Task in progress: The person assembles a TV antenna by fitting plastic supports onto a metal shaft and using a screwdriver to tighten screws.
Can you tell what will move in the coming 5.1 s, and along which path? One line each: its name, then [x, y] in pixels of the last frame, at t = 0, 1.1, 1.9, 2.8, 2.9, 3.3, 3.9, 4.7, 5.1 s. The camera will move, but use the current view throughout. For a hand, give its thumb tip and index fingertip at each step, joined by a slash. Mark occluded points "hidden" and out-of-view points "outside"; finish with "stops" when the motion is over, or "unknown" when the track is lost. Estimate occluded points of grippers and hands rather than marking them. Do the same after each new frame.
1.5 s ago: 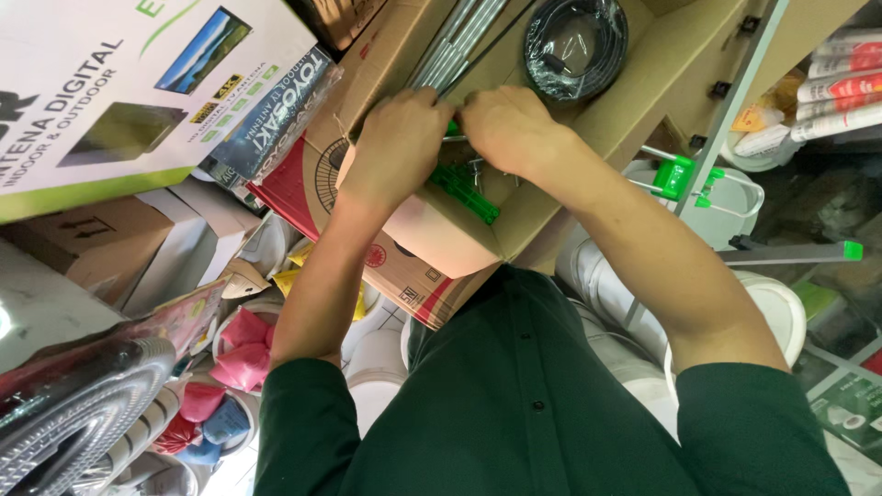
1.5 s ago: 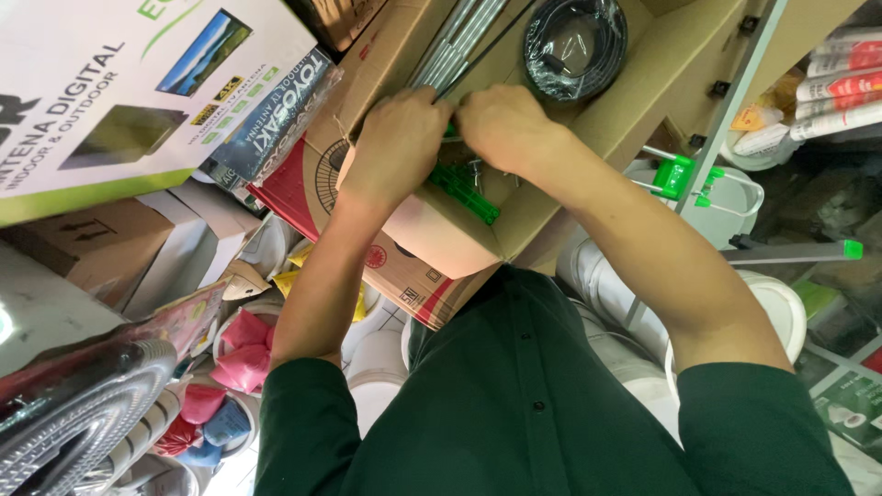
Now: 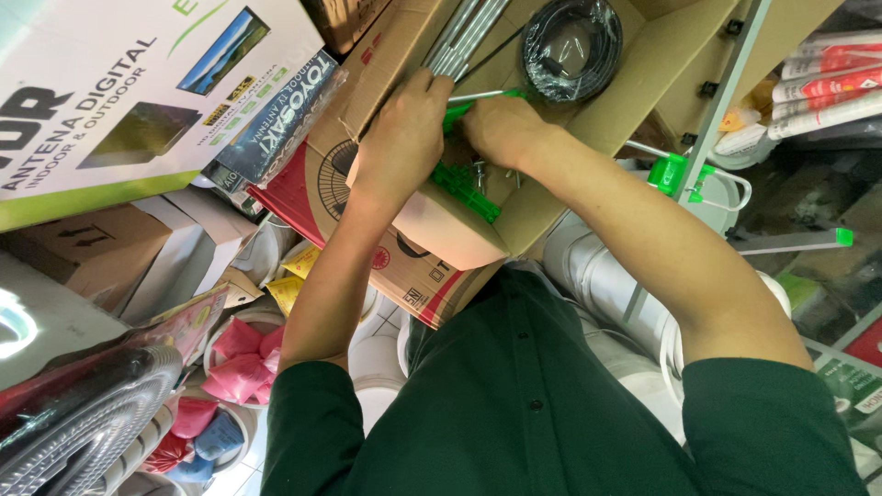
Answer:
long green plastic support with metal rod: [462, 109] [475, 91] [458, 103] [474, 89] stops
left hand: [430, 110]/[442, 95] [434, 117]/[443, 101] [443, 109]/[446, 99] [442, 83]/[435, 83] [443, 85]/[435, 84] [446, 87]/[436, 91] [448, 104]/[437, 100] stops
right hand: [476, 127]/[481, 135] [462, 149]/[468, 142] [470, 113]/[469, 98] [469, 141]/[473, 140] [460, 143]/[466, 144] [459, 143]/[465, 147] [462, 139]/[466, 134] [459, 141]/[463, 140] [453, 152]/[460, 142]

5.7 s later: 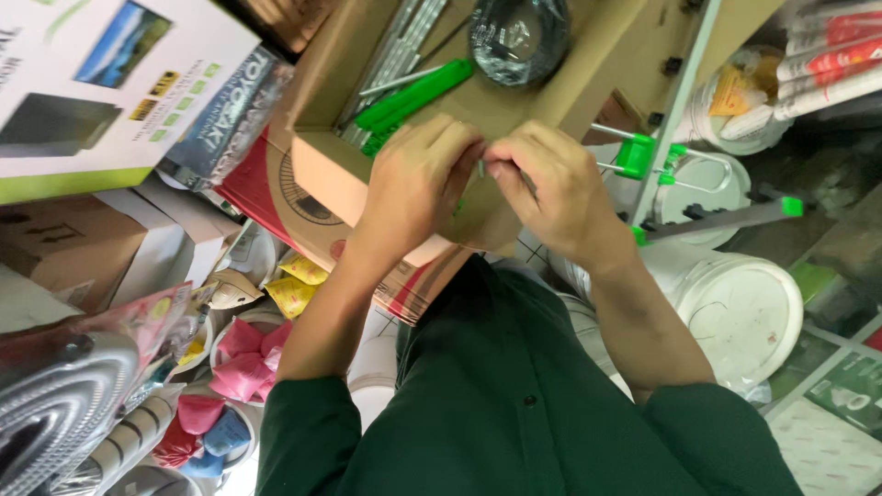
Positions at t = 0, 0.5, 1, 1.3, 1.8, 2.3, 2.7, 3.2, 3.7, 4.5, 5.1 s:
antenna boom with green brackets and arms: [653, 172] [653, 172] [653, 172] [653, 172] [725, 222] [708, 217] [730, 219] [731, 218] [732, 220] [732, 222] [721, 221]
small metal screw: [481, 165] [755, 308] [716, 281] [685, 270] [662, 254] [677, 261] [695, 269] [687, 271] hidden hidden hidden
left hand: [478, 154]/[475, 146] [669, 303]/[676, 290] [659, 282]/[669, 279] [666, 278]/[672, 269] [668, 275]/[657, 266] [660, 272]/[648, 271] [657, 273]/[642, 276] [658, 273]/[644, 273] [670, 275]/[656, 270] stops
right hand: [493, 166]/[493, 157] [750, 300]/[779, 303] [730, 277]/[735, 270] [697, 268]/[700, 262] [666, 269]/[667, 263] [682, 266]/[685, 260] [698, 273]/[707, 270] [689, 275]/[698, 272] [681, 270]/[685, 265] [680, 266]/[679, 270] [665, 261]/[652, 274]

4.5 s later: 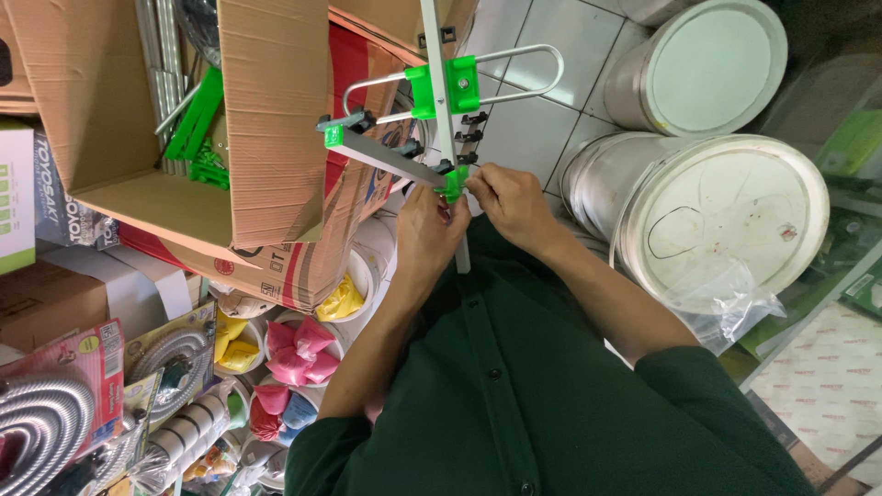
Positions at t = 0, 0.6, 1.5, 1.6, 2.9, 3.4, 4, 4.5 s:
right hand: [467, 181]/[478, 184] [468, 176]/[472, 193] [466, 184]/[471, 189] [467, 185]/[471, 186] [466, 183]/[471, 192] [468, 190]/[469, 181] [467, 189]/[460, 180] [461, 186]/[457, 179]

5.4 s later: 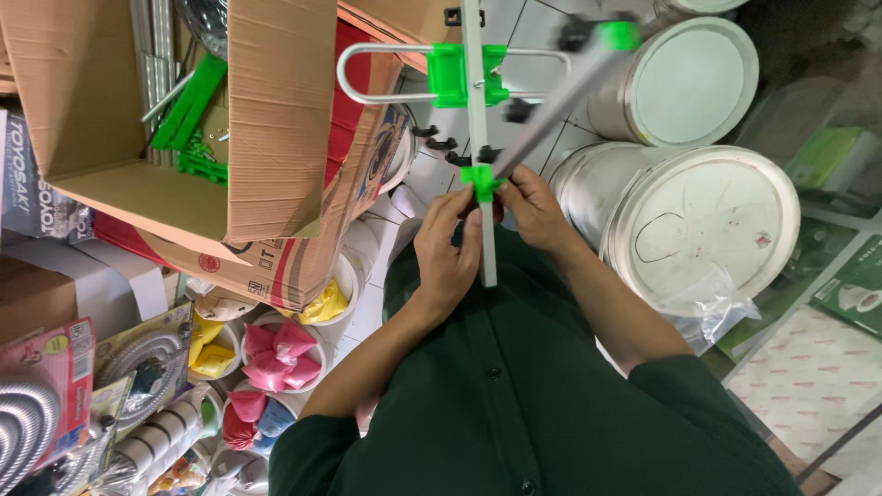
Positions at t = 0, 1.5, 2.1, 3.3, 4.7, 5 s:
antenna boom with green brackets and arms: [477, 110] [486, 121] [491, 124] [505, 128] stops
left hand: [476, 211]/[469, 185] [494, 207]/[476, 206] [495, 207]/[479, 202] [514, 212]/[492, 206] stops
right hand: [499, 183]/[486, 185] [504, 190]/[500, 181] [507, 194]/[507, 188] [520, 202]/[520, 191] [519, 197]/[521, 199] [518, 190]/[516, 198]

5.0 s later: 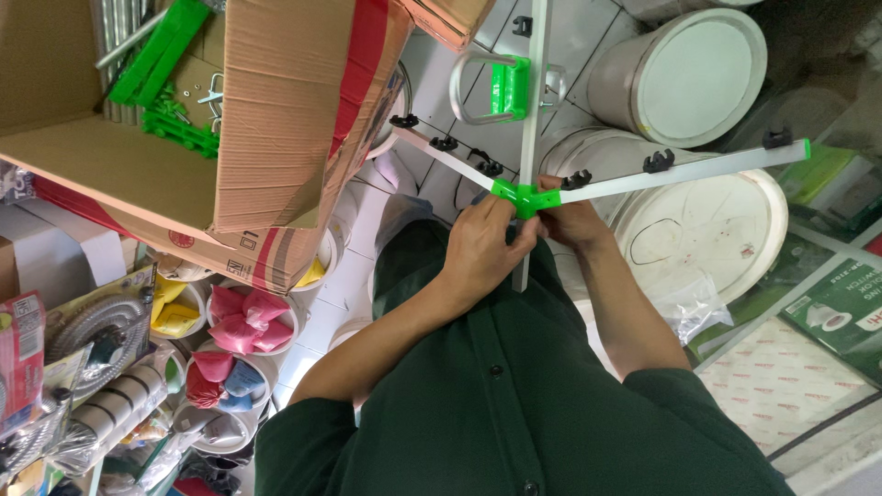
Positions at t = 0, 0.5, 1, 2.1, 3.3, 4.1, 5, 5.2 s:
left hand: [535, 226]/[513, 221] [535, 227]/[517, 223] [531, 224]/[513, 218] [534, 230]/[514, 224] [522, 213]/[525, 214] [528, 216]/[523, 218] [528, 222]/[524, 223] [526, 223]/[523, 223]
right hand: [538, 195]/[533, 202] [533, 199]/[523, 193] [535, 201]/[532, 195] [539, 203]/[535, 203] [532, 191]/[526, 187] [531, 202]/[524, 196] [523, 204]/[513, 203] [524, 202]/[509, 204]

